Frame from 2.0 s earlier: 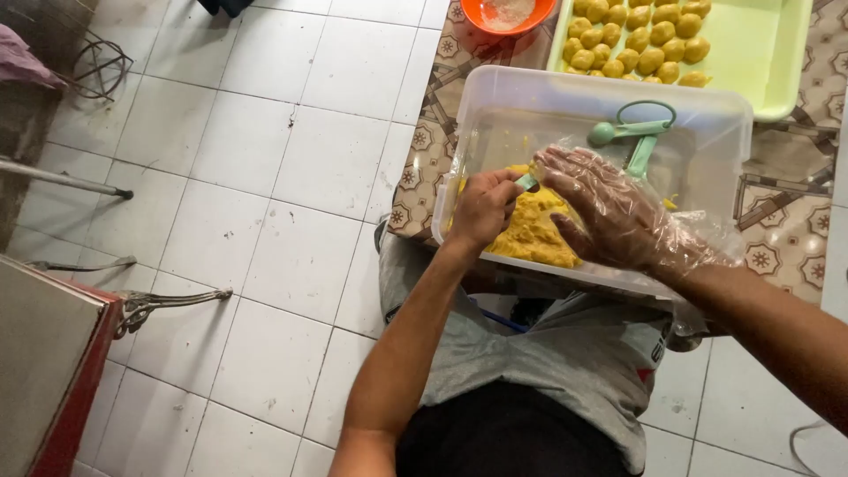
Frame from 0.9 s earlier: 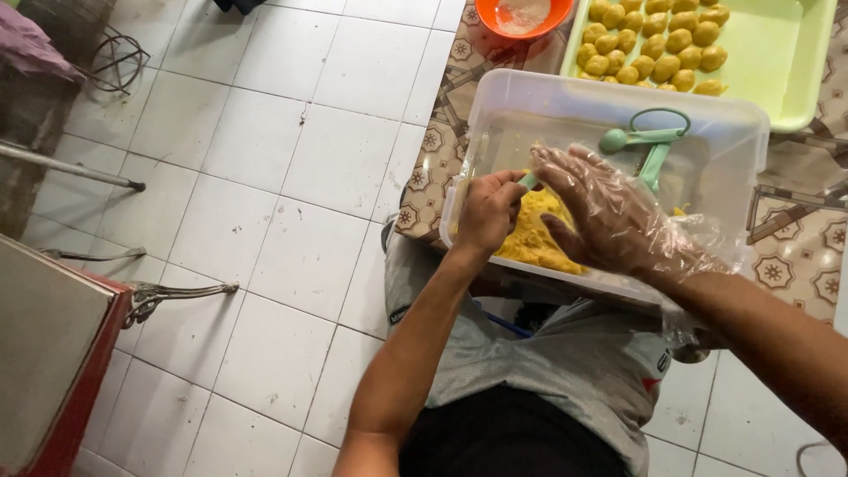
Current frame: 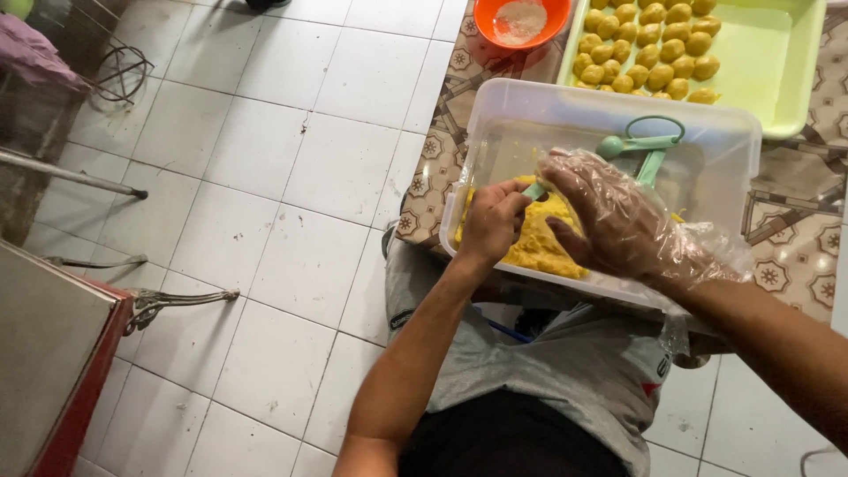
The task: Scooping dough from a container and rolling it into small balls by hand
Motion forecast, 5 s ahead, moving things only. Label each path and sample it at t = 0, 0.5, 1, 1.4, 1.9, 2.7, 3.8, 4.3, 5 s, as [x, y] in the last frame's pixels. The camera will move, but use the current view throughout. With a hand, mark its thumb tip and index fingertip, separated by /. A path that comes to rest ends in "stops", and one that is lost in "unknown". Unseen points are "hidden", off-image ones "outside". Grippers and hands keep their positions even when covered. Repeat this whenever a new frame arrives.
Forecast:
green measuring spoon: [534, 192] [532, 193] [528, 192] [523, 197] [521, 196] [541, 198] [543, 193] [553, 212] [529, 198]
small yellow dough ball: hidden hidden [545, 178] hidden hidden [555, 195] [594, 151] [577, 186] [574, 200]
left hand: [527, 198]/[543, 198] [532, 199]/[546, 203] [521, 201]/[534, 201] [519, 205]/[533, 207] [517, 204]/[528, 209] [533, 212]/[534, 210] [528, 199]/[542, 201] [539, 214]/[545, 221] [520, 204]/[527, 208]
right hand: [551, 221]/[541, 171] [547, 232]/[528, 188] [554, 209]/[580, 140] [543, 236]/[528, 183] [535, 233]/[527, 182] [555, 217]/[548, 166] [602, 161]/[609, 124] [558, 202]/[549, 188] [565, 200]/[541, 180]

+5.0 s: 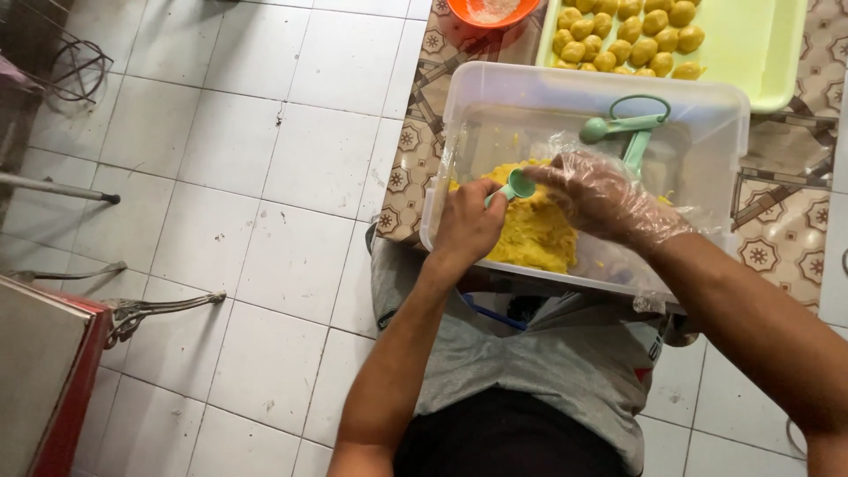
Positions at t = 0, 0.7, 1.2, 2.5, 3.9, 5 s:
small yellow dough ball: [558, 189] [556, 202] [563, 135] hidden [566, 117] [605, 129]
right hand: [550, 189]/[524, 169] [542, 214]/[532, 197] [575, 156]/[561, 112] [570, 91]/[597, 135] [572, 108]/[565, 120] [599, 78]/[595, 134]

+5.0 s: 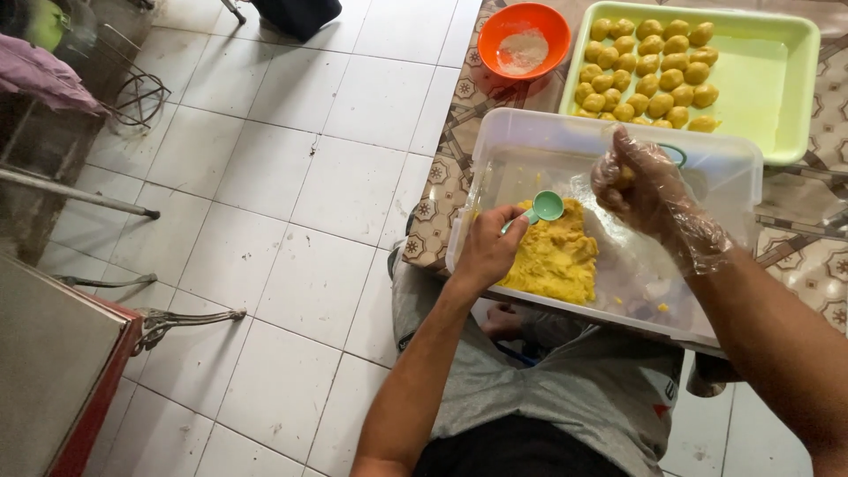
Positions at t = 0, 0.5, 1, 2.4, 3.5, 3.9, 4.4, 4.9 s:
small yellow dough ball: [624, 174] [591, 162] [597, 168] [598, 150] [598, 154] [597, 156] [595, 159] [594, 172]
right hand: [618, 127]/[615, 177] [577, 181]/[578, 151] [578, 182]/[578, 159] [580, 169]/[585, 141] [602, 132]/[589, 153] [612, 128]/[620, 187] [583, 166]/[583, 140] [570, 169]/[573, 166]

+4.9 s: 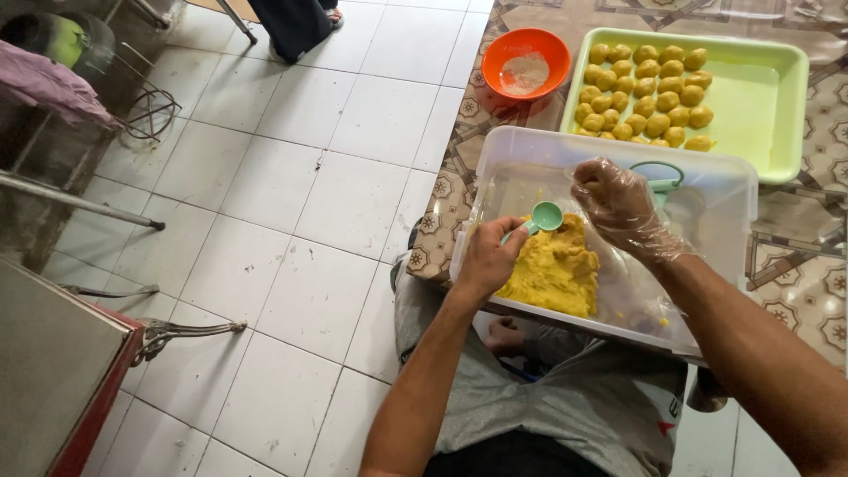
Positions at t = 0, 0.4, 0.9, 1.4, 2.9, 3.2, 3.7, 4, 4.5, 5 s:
small yellow dough ball: [595, 188] [595, 193] [595, 199] hidden [583, 190] [581, 192] [579, 195] [577, 198] [581, 202] [586, 207]
right hand: [571, 186]/[575, 183] [566, 193]/[602, 221] [568, 199]/[581, 190] [566, 200]/[599, 224] [568, 203]/[571, 174] [571, 205]/[581, 197] [571, 194]/[601, 217] [570, 209]/[569, 178] [555, 228]/[585, 226] [558, 213]/[568, 211]

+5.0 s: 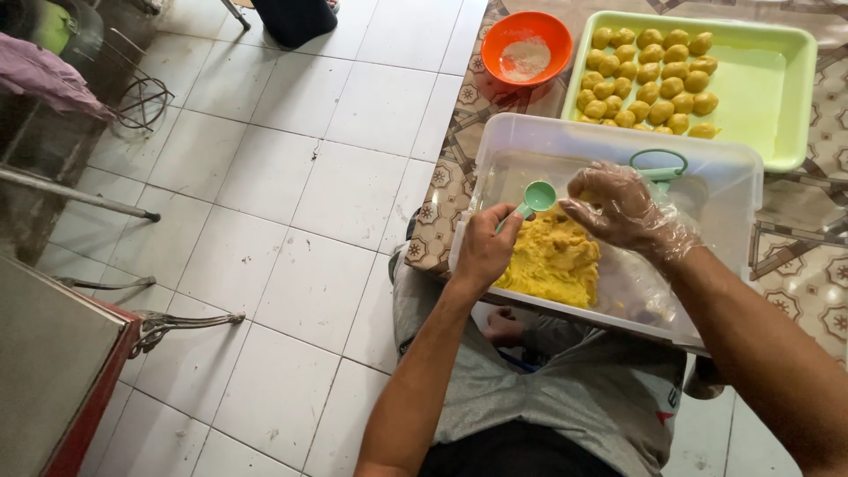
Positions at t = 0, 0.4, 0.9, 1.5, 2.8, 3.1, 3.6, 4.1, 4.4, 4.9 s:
small yellow dough ball: [588, 196] [590, 194] [706, 130] hidden [631, 214] [593, 217] [598, 224] [603, 230] [621, 214] [632, 225]
right hand: [559, 203]/[570, 200] [571, 202]/[574, 193] [724, 104]/[714, 107] [644, 159]/[634, 225] [711, 164]/[646, 178] [643, 196]/[593, 181] [623, 207]/[613, 215] [636, 211]/[609, 193] [649, 185]/[631, 169] [641, 198]/[624, 200]

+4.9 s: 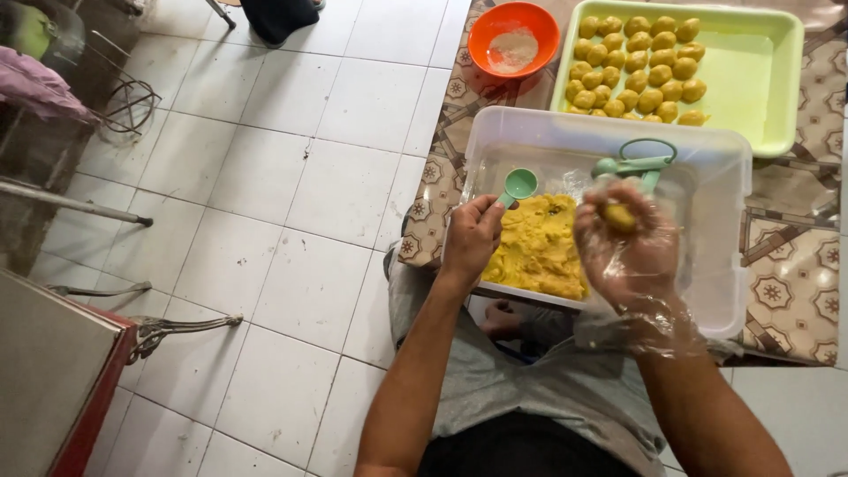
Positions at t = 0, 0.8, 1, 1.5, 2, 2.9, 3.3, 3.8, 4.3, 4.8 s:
small yellow dough ball: [619, 216] [622, 218] [621, 243] [629, 230] [624, 217] [595, 243] hidden hidden hidden [584, 218]
right hand: [627, 189]/[611, 191] [681, 181]/[643, 174] [633, 188]/[625, 232] [649, 185]/[644, 222] [639, 192]/[628, 192] [608, 207]/[593, 219] [578, 207]/[587, 247] [567, 215]/[581, 258] [565, 218]/[579, 260] [611, 202]/[593, 189]

